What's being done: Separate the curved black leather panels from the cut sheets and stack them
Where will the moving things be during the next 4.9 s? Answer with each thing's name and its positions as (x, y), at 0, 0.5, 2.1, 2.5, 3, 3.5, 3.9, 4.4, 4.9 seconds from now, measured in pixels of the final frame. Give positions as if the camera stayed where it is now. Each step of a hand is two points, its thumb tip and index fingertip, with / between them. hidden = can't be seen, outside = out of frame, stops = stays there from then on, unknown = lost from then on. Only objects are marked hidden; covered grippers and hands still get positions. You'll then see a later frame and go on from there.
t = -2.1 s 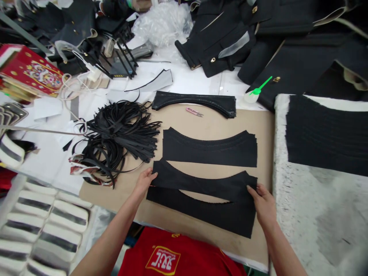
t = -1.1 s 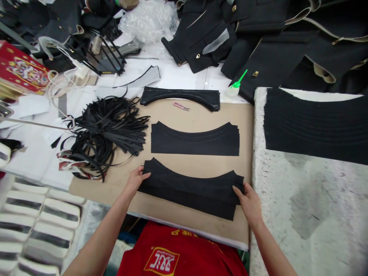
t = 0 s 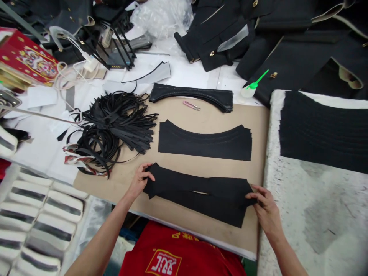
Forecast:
curved black leather panel: (201, 185) (201, 184) (211, 185) (210, 185) (205, 168) (206, 154) (208, 148) (209, 149) (204, 151)
left hand: (147, 179)/(155, 181) (146, 181)/(153, 181) (149, 182)/(152, 182) (150, 181)/(151, 181) (157, 155)/(155, 156) (171, 146)/(167, 146) (171, 141)/(168, 140) (171, 144)/(167, 144) (170, 146)/(165, 147)
right hand: (253, 200)/(248, 198) (253, 200)/(249, 197) (272, 208)/(269, 201) (277, 209)/(276, 203) (262, 165)/(258, 165) (247, 150)/(249, 148) (255, 143)/(256, 144) (252, 147)/(263, 141) (250, 148)/(250, 146)

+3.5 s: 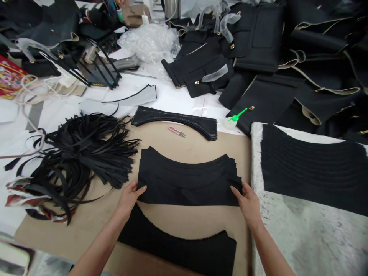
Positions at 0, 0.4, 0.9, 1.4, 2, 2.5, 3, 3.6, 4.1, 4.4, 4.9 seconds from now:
left hand: (149, 186)/(146, 182) (149, 180)/(147, 175) (150, 181)/(146, 179) (150, 181)/(145, 181) (146, 180)/(145, 181) (157, 182)/(157, 172) (170, 186)/(172, 180) (164, 190)/(166, 182) (157, 190)/(160, 182) (156, 190)/(160, 182) (139, 204)/(143, 196)
right hand: (232, 187)/(233, 183) (239, 182)/(239, 179) (236, 185)/(246, 176) (234, 185)/(235, 181) (229, 186)/(231, 184) (230, 185)/(230, 184) (234, 188)/(231, 181) (228, 196)/(227, 187) (228, 199)/(229, 189) (230, 200)/(230, 191) (221, 225)/(218, 214)

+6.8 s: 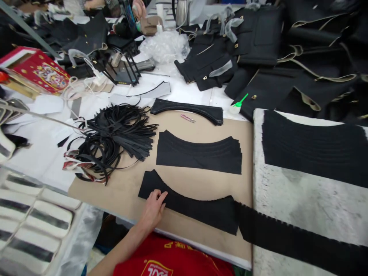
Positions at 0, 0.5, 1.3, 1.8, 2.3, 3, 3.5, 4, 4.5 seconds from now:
curved black leather panel: (209, 212) (238, 218) (201, 208) (187, 203) (179, 195) (177, 194) (194, 173) (197, 166) (197, 165)
left hand: (162, 203)/(168, 194) (183, 197)/(195, 200) (173, 205)/(177, 202) (138, 176)/(143, 171) (142, 167)/(145, 167) (143, 167)/(144, 167) (161, 154)/(160, 155) (169, 153)/(165, 154) (169, 153)/(166, 154)

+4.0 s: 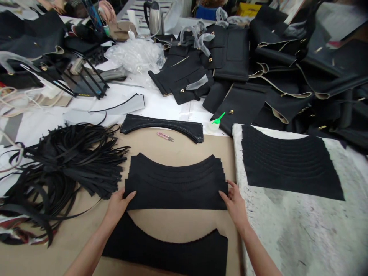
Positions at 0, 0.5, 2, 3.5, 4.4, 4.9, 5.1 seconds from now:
left hand: (138, 191)/(135, 187) (138, 189)/(137, 187) (154, 201)/(160, 191) (93, 239)/(99, 234) (113, 204)/(119, 198) (130, 184)/(130, 183) (131, 186)/(132, 186)
right hand: (221, 189)/(226, 181) (224, 186)/(229, 178) (223, 189)/(221, 185) (116, 241)/(112, 239) (155, 205)/(153, 204) (205, 194)/(203, 190) (218, 191)/(218, 186)

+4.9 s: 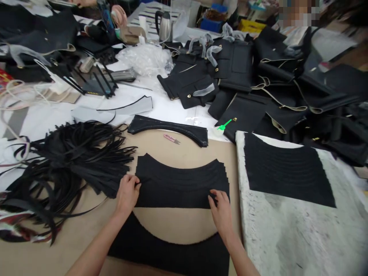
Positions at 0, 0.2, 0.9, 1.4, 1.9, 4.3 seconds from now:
curved black leather panel: hidden hidden (182, 193) (182, 193) (182, 193) outside
curved black leather panel: (182, 199) (182, 198) (210, 237) (175, 258) (176, 255) (176, 255)
left hand: (138, 183)/(139, 183) (140, 186)/(141, 186) outside (129, 227)/(132, 224) (130, 211)/(133, 207) (142, 265)/(163, 232)
right hand: (212, 196)/(210, 192) (224, 194)/(224, 189) (219, 228)/(201, 217) (220, 272)/(220, 269) (226, 193)/(224, 187) outside

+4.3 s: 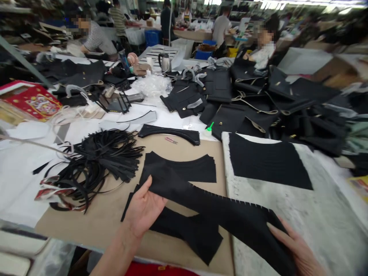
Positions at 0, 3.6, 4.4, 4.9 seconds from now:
left hand: (153, 178)/(163, 166) (167, 194)/(169, 191) (165, 199)/(166, 185) (158, 206)/(168, 198)

